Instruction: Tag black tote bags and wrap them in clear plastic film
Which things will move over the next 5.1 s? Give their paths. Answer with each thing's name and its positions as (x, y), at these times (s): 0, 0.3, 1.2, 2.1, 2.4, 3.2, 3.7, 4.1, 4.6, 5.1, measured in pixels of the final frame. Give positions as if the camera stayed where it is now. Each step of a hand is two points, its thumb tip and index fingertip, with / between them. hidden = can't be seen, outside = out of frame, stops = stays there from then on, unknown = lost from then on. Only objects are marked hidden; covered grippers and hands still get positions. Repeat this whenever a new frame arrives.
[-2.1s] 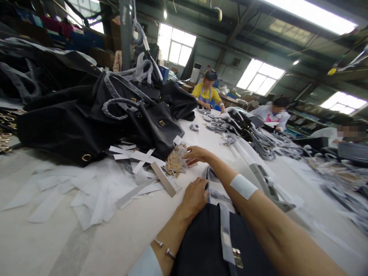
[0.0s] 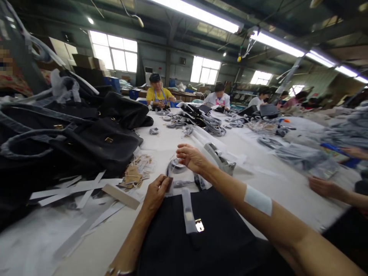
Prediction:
black tote bag with wrapped straps: (195, 234) (195, 234) (195, 234) (195, 234) (195, 234) (194, 225) (194, 225) (193, 223) (194, 221) (190, 215)
brown hang tag with string: (169, 184) (169, 185) hidden (191, 168) (174, 180) (169, 185) (165, 188) (166, 188) (165, 185) (161, 183)
left hand: (170, 178)/(169, 186) (172, 180)/(170, 187) (191, 170)/(194, 168) (172, 192)/(165, 195) (170, 186)/(163, 191) (167, 185)/(173, 181) (162, 186)/(163, 189) (166, 186)/(164, 192) (167, 180)/(164, 187) (171, 185)/(169, 182)
right hand: (178, 151)/(180, 146) (194, 172)/(191, 166) (223, 149)/(226, 155) (188, 172)/(189, 174) (176, 184)/(177, 185) (172, 191)/(171, 190) (167, 188)/(169, 192) (167, 188)/(170, 192) (170, 185)/(173, 183) (166, 180)/(163, 177)

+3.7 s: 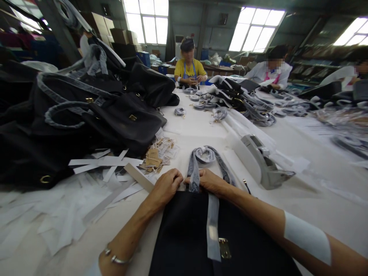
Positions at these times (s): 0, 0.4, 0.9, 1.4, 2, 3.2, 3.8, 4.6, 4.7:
brown hang tag with string: (186, 182) (186, 182) (186, 180) (182, 176) (179, 180) (185, 180) (176, 170) (171, 171) (172, 172)
left hand: (182, 178)/(183, 181) (187, 180)/(184, 186) (189, 176)/(184, 183) (192, 181)/(190, 176) (182, 172)/(179, 166) (180, 169)/(179, 159) (178, 169)/(177, 172) stops
right hand: (187, 183)/(190, 187) (188, 183)/(190, 188) (192, 180)/(195, 178) (188, 175)/(184, 168) (189, 167)/(184, 163) (181, 175)/(193, 179) (179, 170)/(180, 168) (188, 183)/(183, 182) (189, 184)/(184, 184)

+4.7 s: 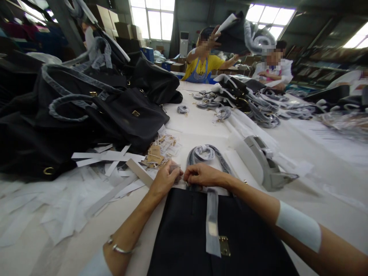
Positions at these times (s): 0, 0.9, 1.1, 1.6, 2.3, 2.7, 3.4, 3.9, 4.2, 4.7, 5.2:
black tote bag with wrapped straps: (217, 238) (217, 238) (217, 238) (217, 238) outside outside outside outside outside outside outside
brown hang tag with string: (174, 169) (173, 169) (171, 169) (167, 174) (161, 181) stops
left hand: (181, 168)/(178, 170) (178, 174)/(178, 168) (172, 174)/(174, 162) (198, 203)/(204, 193) (219, 244)/(226, 245) outside outside/(228, 275) outside outside outside outside
right hand: (191, 181)/(186, 181) (193, 176)/(191, 176) (212, 179)/(209, 178) (296, 273)/(273, 251) outside outside (240, 250)/(233, 236) (217, 210)/(223, 212) (216, 205)/(222, 207) (217, 195)/(217, 194) (213, 191)/(212, 189)

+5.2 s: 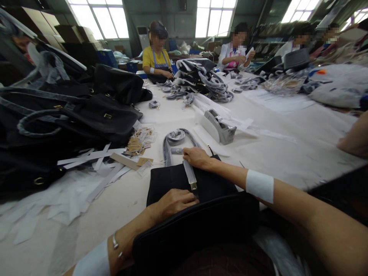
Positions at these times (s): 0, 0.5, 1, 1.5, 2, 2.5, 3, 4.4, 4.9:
black tote bag with wrapped straps: (195, 209) (197, 209) (196, 209) (197, 210) (197, 210) (191, 215) (194, 209) (199, 205) (192, 189)
left hand: (195, 209)/(198, 205) (197, 211)/(201, 210) (197, 212)/(201, 212) (193, 197)/(199, 193) (189, 192)/(194, 194) (167, 203)/(176, 200) (158, 210)/(156, 211) (156, 207)/(148, 212) (157, 180)/(153, 185)
right hand: (184, 156)/(185, 156) (187, 159)/(190, 161) (193, 182)/(198, 181) (192, 178)/(196, 178) (190, 171)/(195, 172) (233, 235)/(219, 221) (212, 180)/(221, 185) (230, 195)/(231, 192) (209, 166)/(214, 164)

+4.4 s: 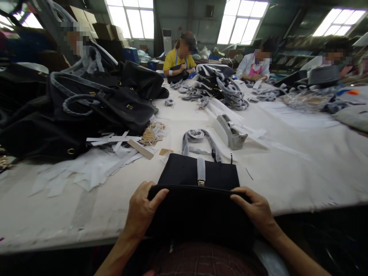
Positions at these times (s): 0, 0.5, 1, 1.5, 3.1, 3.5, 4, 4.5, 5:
black tote bag with wrapped straps: (201, 196) (196, 184) (197, 185) (197, 186) (207, 179) (207, 180) (193, 175) (200, 184) (200, 182)
left hand: (164, 190)/(156, 193) (165, 169)/(161, 173) (167, 173)/(166, 165) (184, 190)/(185, 172) (160, 187)/(161, 174) (180, 188)/(178, 176) (170, 178)/(163, 173) (185, 169)/(176, 172) (182, 171)/(176, 170)
right hand: (232, 195)/(233, 193) (215, 166)/(220, 165) (194, 193)/(190, 173) (185, 205)/(182, 175) (254, 227)/(251, 234) (238, 196)/(240, 187) (215, 178)/(221, 177) (220, 170)/(227, 177) (202, 174)/(200, 168)

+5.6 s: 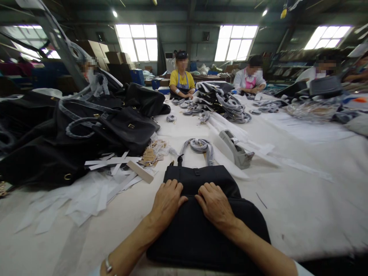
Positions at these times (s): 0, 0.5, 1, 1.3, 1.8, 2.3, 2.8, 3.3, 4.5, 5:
black tote bag with wrapped straps: (204, 215) (205, 216) (197, 214) (197, 211) (199, 217) (197, 213) (197, 212) (195, 210) (192, 207) (192, 206)
left hand: (185, 197)/(182, 194) (192, 199)/(193, 194) (231, 241)/(236, 221) (257, 235)/(255, 218) (240, 216)/(236, 209) (242, 206)/(233, 203) (239, 203)/(228, 200) (211, 177)/(212, 176) (168, 186)/(163, 170) (226, 211)/(220, 188)
right hand: (198, 194)/(201, 198) (219, 197)/(219, 199) (241, 189)/(242, 199) (238, 197)/(248, 196) (250, 216)/(251, 215) (243, 203)/(238, 201) (212, 165)/(213, 167) (217, 214)/(214, 193) (214, 192)/(216, 181) (226, 184)/(221, 179)

